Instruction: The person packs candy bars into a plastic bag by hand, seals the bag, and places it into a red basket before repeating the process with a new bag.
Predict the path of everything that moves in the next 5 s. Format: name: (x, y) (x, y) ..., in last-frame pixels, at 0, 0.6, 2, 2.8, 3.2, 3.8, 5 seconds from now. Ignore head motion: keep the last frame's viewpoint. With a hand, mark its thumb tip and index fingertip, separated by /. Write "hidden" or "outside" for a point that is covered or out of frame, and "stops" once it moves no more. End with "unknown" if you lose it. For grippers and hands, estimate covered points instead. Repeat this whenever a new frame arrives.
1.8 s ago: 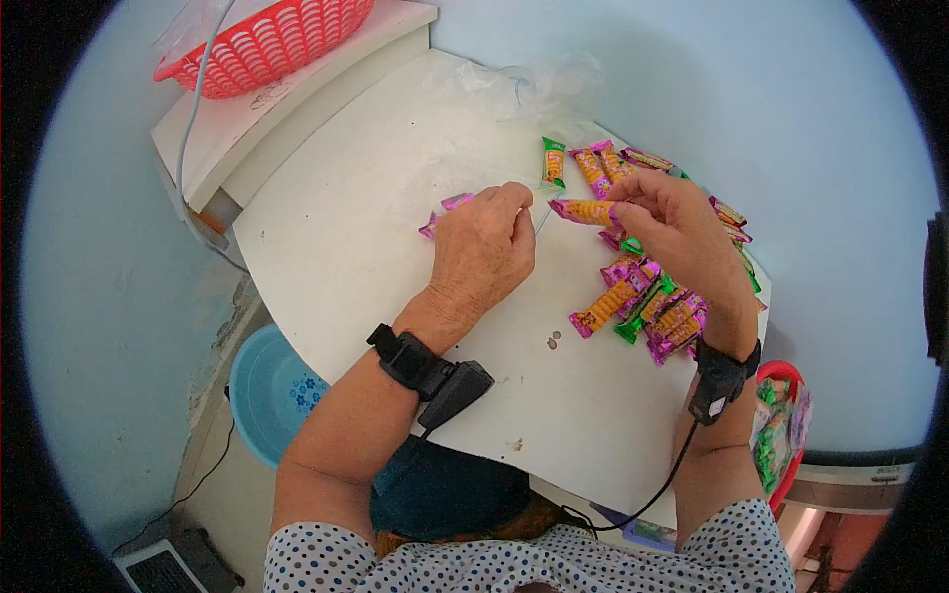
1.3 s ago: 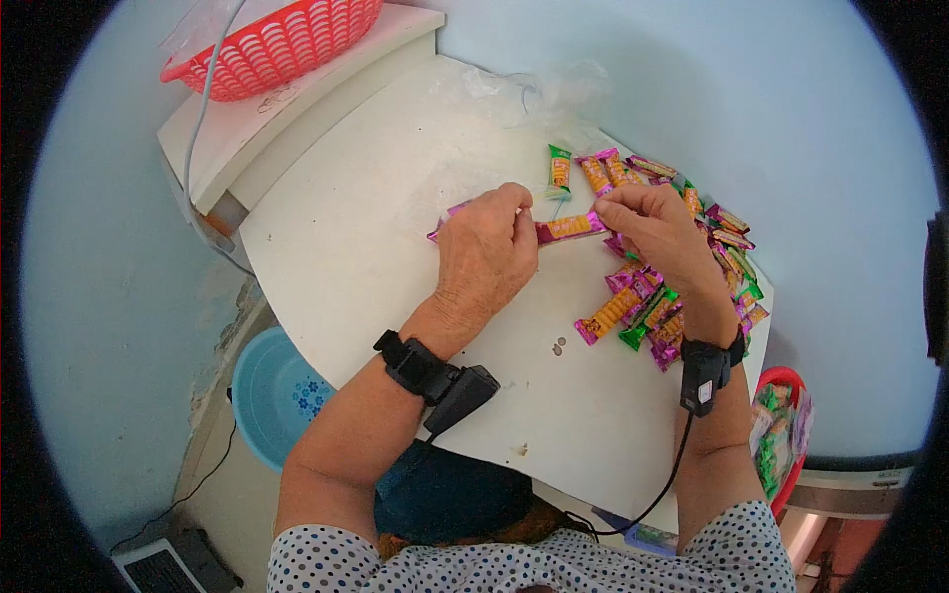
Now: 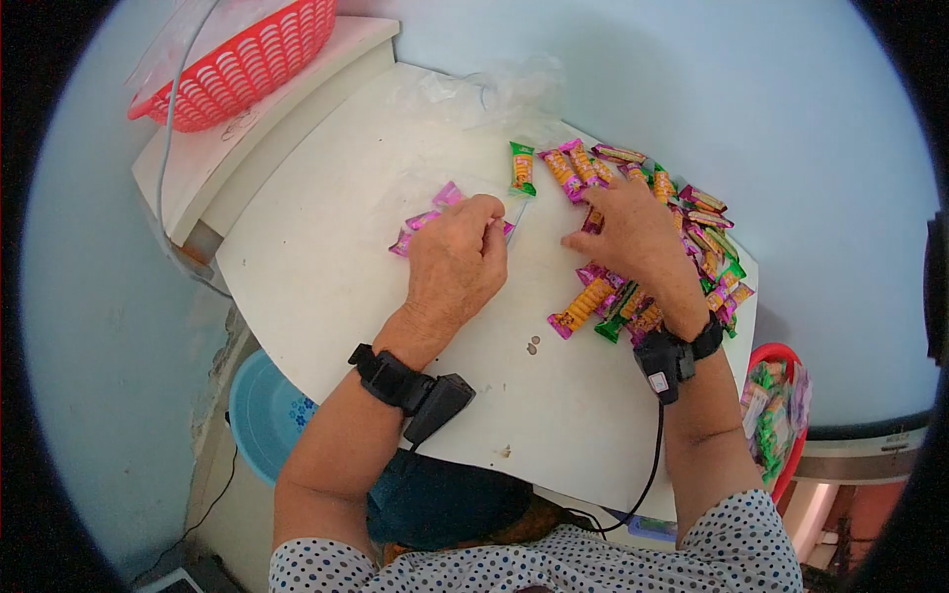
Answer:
clear plastic zip bag: (445, 211) (444, 210) (463, 216) (461, 217) (468, 212) (479, 215) (471, 208)
purple-wrapped candy bar: (593, 222) (567, 216) hidden hidden hidden hidden hidden
left hand: (492, 222)/(495, 214) (487, 218)/(489, 212) (526, 265)/(524, 236) (508, 250)/(511, 230) (506, 254)/(511, 238) (490, 269)/(480, 240) (447, 251)/(453, 227)
right hand: (581, 229)/(593, 206) (603, 214)/(595, 208) (542, 226)/(537, 217) (537, 240)/(536, 233) (534, 232)/(538, 220) (539, 241)/(523, 206) (536, 244)/(503, 202)

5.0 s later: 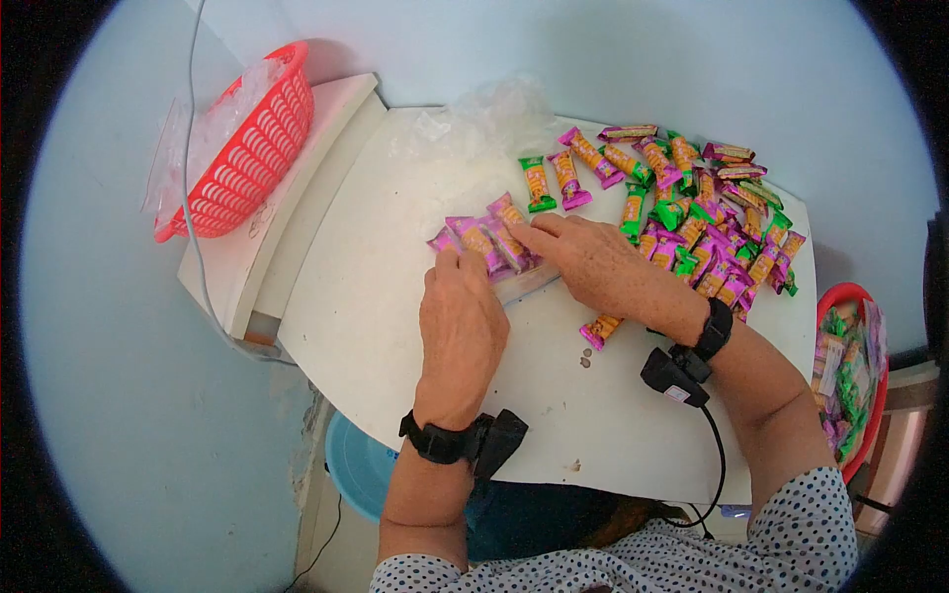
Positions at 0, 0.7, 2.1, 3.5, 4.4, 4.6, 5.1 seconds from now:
clear plastic zip bag: (489, 240) (502, 238) (480, 235) (483, 248) (458, 256) (453, 258) (454, 264)
left hand: (478, 288)/(477, 264) (524, 280)/(509, 228) (534, 277)/(535, 256) (533, 275)/(526, 281) (527, 268)/(520, 268) (527, 272)/(516, 268) (527, 269)/(515, 256)
right hand: (564, 256)/(520, 225) (565, 259)/(541, 223) (568, 258)/(524, 225) (597, 197)/(589, 179) (533, 285)/(525, 284) (525, 285)/(522, 291) (523, 287)/(522, 299)

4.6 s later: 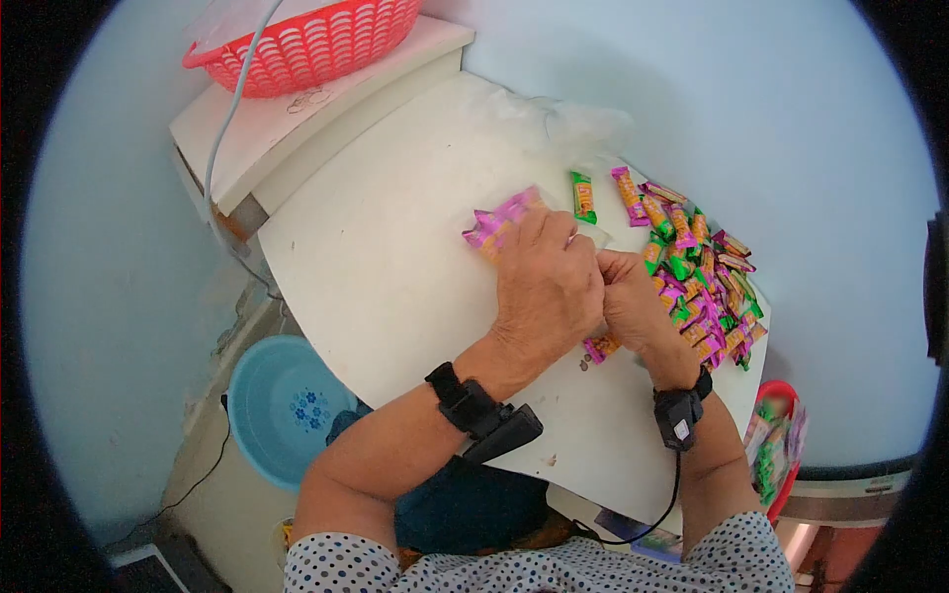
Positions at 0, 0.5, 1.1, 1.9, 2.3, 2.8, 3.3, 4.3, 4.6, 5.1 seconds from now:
clear plastic zip bag: (516, 227) (512, 233) (521, 231) (545, 238) (536, 234) (534, 229) (525, 233) (525, 234) (521, 243) (527, 245)
purple-wrapped candy bar: (603, 347) (603, 347) (603, 347) (603, 347) (617, 318) (617, 265) hidden hidden hidden hidden
right hand: (567, 278)/(562, 283) (564, 279)/(558, 290) (562, 274)/(555, 283) (646, 295)/(638, 279) (653, 312)/(646, 299) (653, 278)/(647, 271) (589, 273)/(588, 258) (564, 273)/(558, 262) (564, 277)/(557, 273) (666, 300)/(664, 279)

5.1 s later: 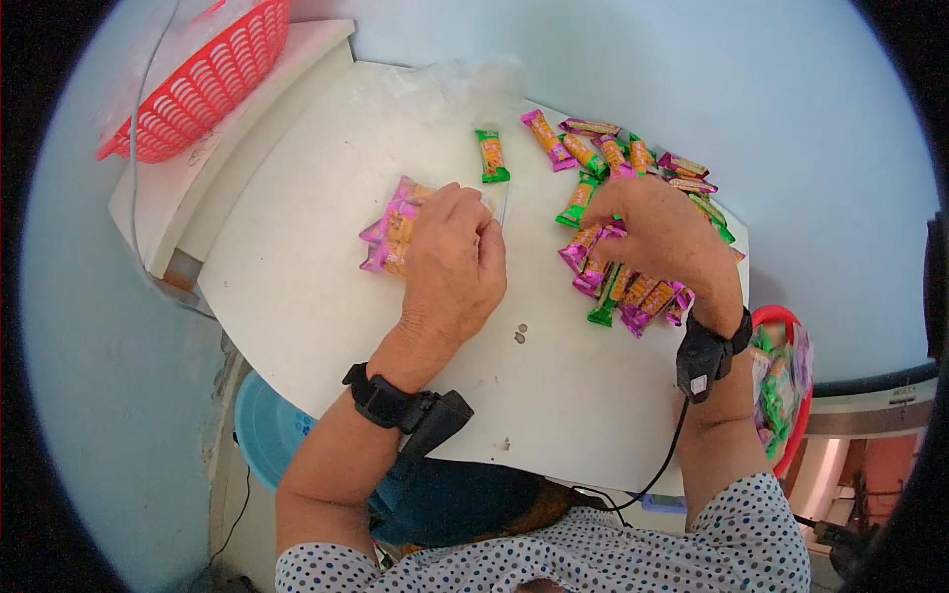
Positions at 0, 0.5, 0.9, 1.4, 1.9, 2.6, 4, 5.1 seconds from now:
purple-wrapped candy bar: (583, 245) (536, 235) (534, 242) (499, 221) hidden hidden hidden hidden
purple-wrapped candy bar: (598, 267) (598, 267) (598, 267) (598, 267) hidden hidden hidden (525, 230)
right hand: (600, 247)/(595, 223) (546, 245)/(558, 230) (568, 250)/(575, 234) (525, 229)/(532, 217) (497, 227)/(501, 219) (498, 219)/(497, 195) (480, 244)/(466, 229) (564, 228)/(562, 226)

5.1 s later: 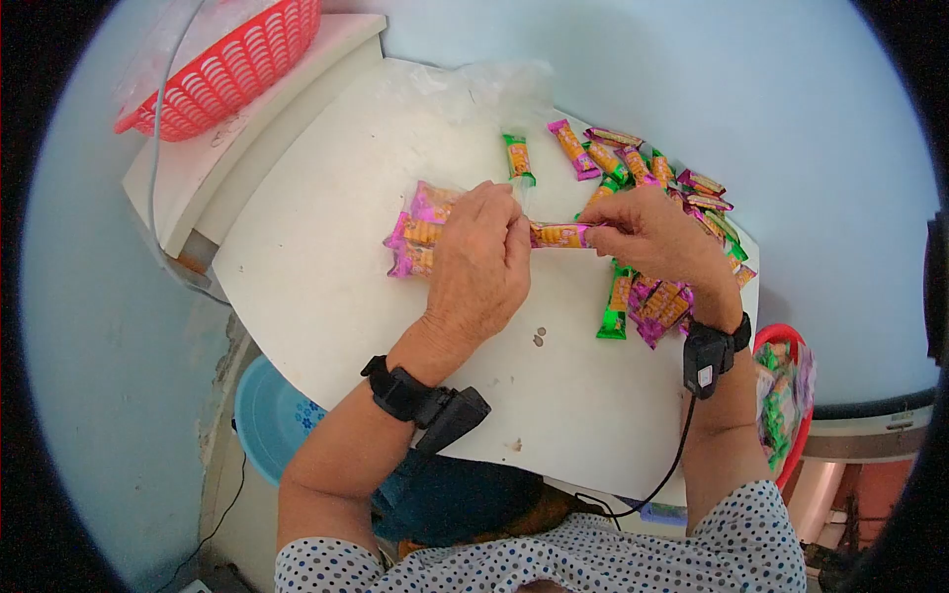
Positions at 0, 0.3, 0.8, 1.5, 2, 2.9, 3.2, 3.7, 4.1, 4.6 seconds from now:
clear plastic zip bag: (437, 233) (437, 232) (442, 231) (448, 231) (494, 239) stops
purple-wrapped candy bar: (559, 234) (561, 215) (543, 219) (527, 212) (515, 208) (538, 201) (520, 209) (520, 209) (513, 204) (512, 206)
left hand: (516, 222)/(512, 211) (520, 220)/(515, 212) (535, 230)/(530, 220) (542, 238)/(538, 225) (464, 217)/(473, 195) (473, 220)/(475, 206) (473, 215)/(483, 203) (459, 210)/(474, 188) (452, 210)/(466, 196) (455, 213)/(474, 193)
right hand: (589, 236)/(586, 234) (593, 213)/(580, 224) (552, 212)/(542, 200) (546, 216)/(524, 196) (550, 213)/(536, 207) (577, 201)/(560, 188) (557, 207)/(539, 187) (550, 213)/(554, 216) (559, 228)/(549, 214) (555, 219)/(554, 214)

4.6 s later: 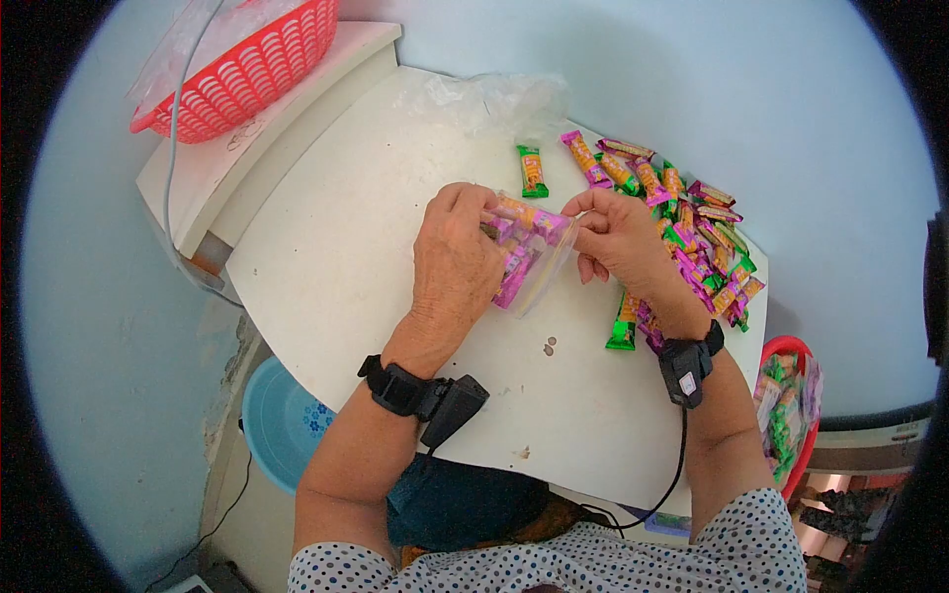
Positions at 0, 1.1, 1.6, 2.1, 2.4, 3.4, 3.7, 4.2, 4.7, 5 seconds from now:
left hand: (469, 223)/(488, 203) (457, 209)/(467, 196) (467, 210)/(481, 196) (488, 221)/(515, 202) (490, 224)/(515, 203) (499, 223)/(519, 204) (504, 225)/(525, 203) (502, 228)/(531, 203) (507, 234)/(529, 210) (513, 233)/(535, 210)
right hand: (567, 230)/(566, 225) (543, 240)/(553, 222) (549, 236)/(549, 221) (545, 239)/(553, 216) (543, 265)/(551, 218) (517, 270)/(533, 211) (528, 263)/(535, 206) (552, 231)/(553, 218) (559, 251)/(557, 223) (553, 252)/(551, 226)

